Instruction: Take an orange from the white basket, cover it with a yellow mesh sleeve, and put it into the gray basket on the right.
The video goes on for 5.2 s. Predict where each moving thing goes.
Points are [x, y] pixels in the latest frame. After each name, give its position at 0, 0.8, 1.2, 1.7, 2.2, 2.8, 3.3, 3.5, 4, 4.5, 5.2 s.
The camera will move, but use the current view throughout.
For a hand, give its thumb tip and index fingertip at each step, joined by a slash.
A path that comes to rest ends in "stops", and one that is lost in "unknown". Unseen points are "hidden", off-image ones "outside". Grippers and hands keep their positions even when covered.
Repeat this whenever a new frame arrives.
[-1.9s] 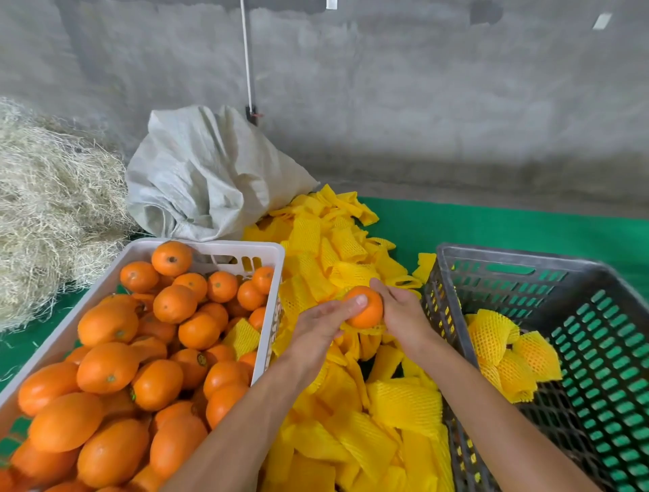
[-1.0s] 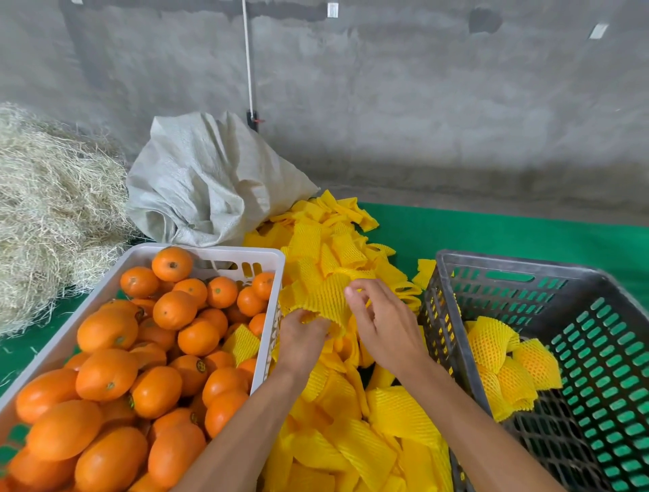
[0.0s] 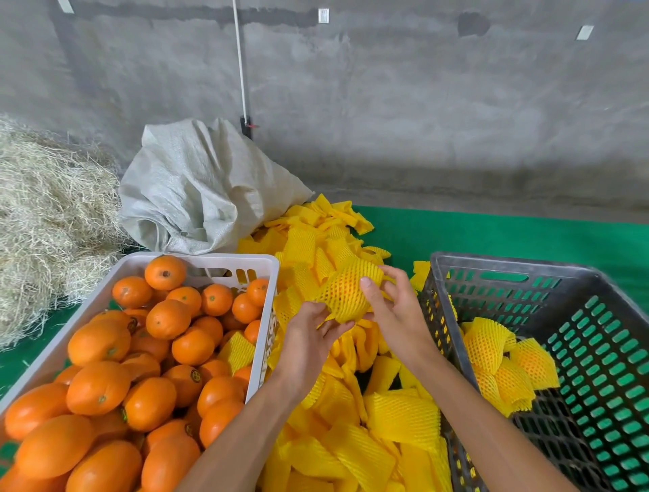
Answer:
yellow mesh sleeve: [350, 291] [466, 324] hidden hidden hidden hidden hidden hidden hidden hidden hidden
orange: [220, 423] [220, 423] [220, 423] [220, 423] [220, 423] [220, 423] [220, 423] [220, 423] [220, 423] [221, 412] [355, 308]
yellow mesh sleeve: hidden hidden hidden [393, 328] [346, 305] [353, 303] [357, 320] [355, 322] [351, 322] [365, 316] [369, 325]
left hand: [329, 302]/[342, 298] [342, 309]/[352, 309] [340, 314]/[338, 312] [350, 325]/[342, 316] [348, 305]/[337, 303] [335, 315]/[339, 312] [335, 299]/[356, 301] [335, 298]/[351, 301] [245, 345]/[253, 321] [226, 428]/[239, 375] [357, 315]/[359, 300]
right hand: [363, 282]/[371, 268] [456, 317]/[472, 310] [394, 291]/[393, 292] [396, 352]/[387, 336] [350, 313]/[342, 280] [370, 291]/[363, 293] [365, 286]/[354, 289] [358, 281]/[351, 287] [356, 285]/[350, 291] [376, 281]/[368, 286] [374, 276]/[368, 281]

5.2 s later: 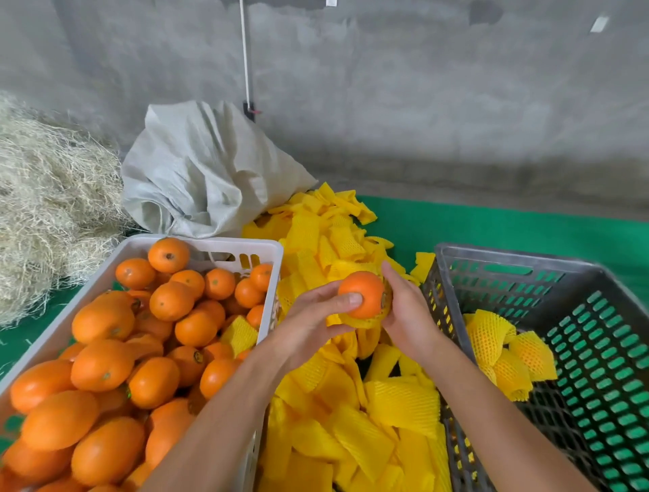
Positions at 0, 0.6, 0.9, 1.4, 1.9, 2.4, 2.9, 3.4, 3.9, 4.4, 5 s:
orange: [362, 294] [352, 303] [350, 309] [349, 316] [337, 312] [332, 286] [353, 285] [481, 270] hidden hidden hidden
yellow mesh sleeve: [373, 312] [360, 329] [363, 334] [357, 326] [341, 319] [331, 285] [353, 285] [480, 269] hidden hidden hidden
yellow mesh sleeve: hidden hidden hidden hidden hidden hidden hidden hidden hidden [319, 364] [343, 293]
left hand: [365, 300]/[364, 287] [353, 304]/[358, 290] [346, 302]/[361, 299] [361, 315]/[348, 309] [354, 316]/[315, 295] [314, 286]/[334, 295] [323, 272]/[336, 276] [334, 286]/[328, 283] [339, 291]/[330, 282] [311, 292]/[316, 280] [335, 291]/[336, 274]
right hand: [380, 264]/[373, 269] [370, 271]/[361, 293] [367, 271]/[370, 300] [363, 275]/[365, 292] [337, 295]/[342, 295] [334, 305]/[340, 259] [340, 310]/[366, 249] [456, 282]/[505, 265] [466, 269]/[489, 268] [310, 384]/[311, 349] [352, 275]/[347, 287]

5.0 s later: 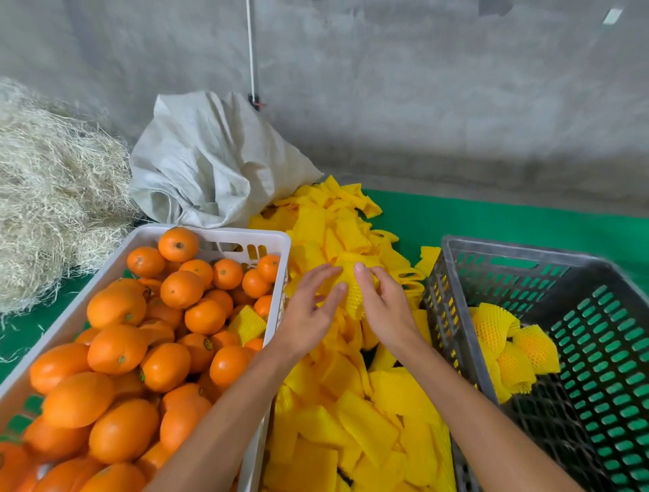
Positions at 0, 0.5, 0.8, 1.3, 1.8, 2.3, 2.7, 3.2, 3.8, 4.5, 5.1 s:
orange: [231, 366] [231, 366] [231, 366] [233, 367] [319, 269] [336, 291] [328, 313] [330, 323] [341, 324] [353, 279] [352, 290]
yellow mesh sleeve: [350, 284] [339, 284] [346, 280] [332, 287] [356, 277] [363, 287] [350, 290] [362, 291] [371, 293] [366, 298] [361, 293]
left hand: [343, 282]/[343, 265] [320, 278]/[330, 271] [257, 281]/[262, 288] [247, 365]/[243, 340] [325, 269]/[318, 256] [328, 272]/[348, 284] [361, 287]/[340, 287] [346, 297]/[338, 297] [345, 286]/[357, 304] [348, 273]/[356, 275] [367, 287]/[342, 280]
right hand: [359, 265]/[354, 278] [343, 282]/[338, 279] [353, 280]/[351, 283] [350, 285]/[349, 289] [354, 285]/[359, 290] [371, 292]/[368, 277] [350, 292]/[360, 297] [374, 280]/[362, 279] [379, 261]/[369, 270] [379, 255]/[363, 262] [375, 260]/[377, 279]

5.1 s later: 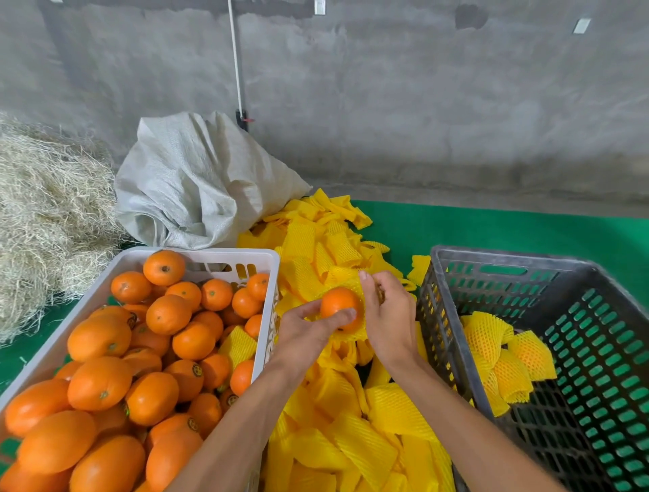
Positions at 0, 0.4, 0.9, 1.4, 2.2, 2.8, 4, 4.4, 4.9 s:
orange: [341, 308] [323, 301] [335, 311] [379, 263] [465, 317] stops
yellow mesh sleeve: [351, 310] [324, 287] [340, 299] [377, 261] [463, 315] [469, 317] stops
orange: [168, 314] [168, 314] [168, 314] [168, 314] [168, 314] [168, 314] [165, 310] [182, 295] [330, 316]
yellow mesh sleeve: hidden hidden hidden hidden hidden [362, 343] [356, 344] [354, 339] [350, 297]
left hand: [356, 303]/[332, 296] [341, 313]/[319, 285] [348, 327]/[345, 302] [341, 303]/[341, 289] [342, 317]/[346, 309] [339, 316]/[344, 311] [201, 322]/[198, 295] [216, 305]/[218, 277] [326, 300]/[335, 287]
right hand: [363, 276]/[367, 294] [341, 288]/[347, 309] [335, 291]/[337, 287] [357, 265]/[391, 244] [470, 320]/[478, 306] [362, 361]/[370, 349] [350, 323]/[345, 313] [352, 319]/[347, 309] [362, 287]/[366, 279]

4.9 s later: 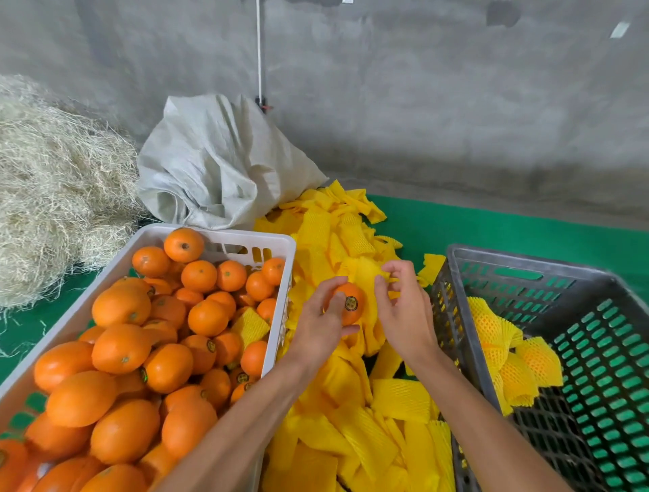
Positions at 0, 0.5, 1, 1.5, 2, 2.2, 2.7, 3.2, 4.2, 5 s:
orange: [346, 303] [345, 315] [343, 326] [346, 328] [356, 335] [355, 338] [354, 279] [368, 299] [354, 320] [339, 288]
yellow mesh sleeve: [365, 287] [349, 285] [349, 300] [363, 288] [367, 306] [368, 309] [399, 298] [367, 327] [354, 306] [340, 275]
left hand: [342, 288]/[351, 276] [340, 286]/[343, 280] [340, 297]/[345, 306] [346, 301]/[346, 300] [351, 295]/[366, 304] [351, 296]/[366, 306] [354, 280]/[356, 272] [373, 293]/[377, 292] [365, 298]/[334, 296] [322, 279]/[320, 260]
right hand: [378, 277]/[383, 270] [352, 294]/[356, 283] [350, 307]/[348, 286] [373, 288]/[373, 282] [375, 281]/[372, 289] [370, 275]/[372, 290] [422, 263]/[426, 295] [379, 267]/[375, 298] [355, 277]/[374, 293] [346, 293]/[357, 264]

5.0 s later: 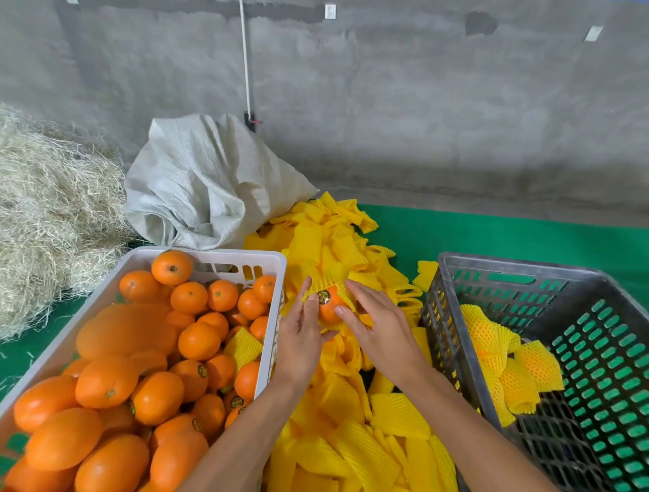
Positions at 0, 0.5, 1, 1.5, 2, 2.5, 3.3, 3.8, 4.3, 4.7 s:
orange: [331, 304] [346, 305] [355, 296] [332, 290] [387, 274] [489, 305] [464, 297] stops
yellow mesh sleeve: [331, 291] [346, 291] [353, 285] [332, 289] [388, 272] [489, 303] [466, 296] stops
yellow mesh sleeve: hidden hidden hidden hidden hidden hidden hidden [351, 337] [339, 297] [342, 307]
left hand: [313, 296]/[311, 276] [318, 301]/[324, 292] [334, 297]/[337, 284] [315, 295]/[318, 303] [325, 295]/[339, 292] [318, 295]/[332, 302] [318, 302]/[315, 309] [320, 347]/[317, 314] [327, 303]/[324, 288] [338, 309]/[341, 319]
right hand: [338, 310]/[348, 278] [331, 308]/[350, 274] [342, 306]/[355, 279] [339, 303]/[349, 264] [367, 288]/[407, 246] [470, 317]/[504, 283] [390, 303]/[392, 283] [360, 340]/[359, 337] [356, 311]/[348, 300] [345, 307]/[359, 304]

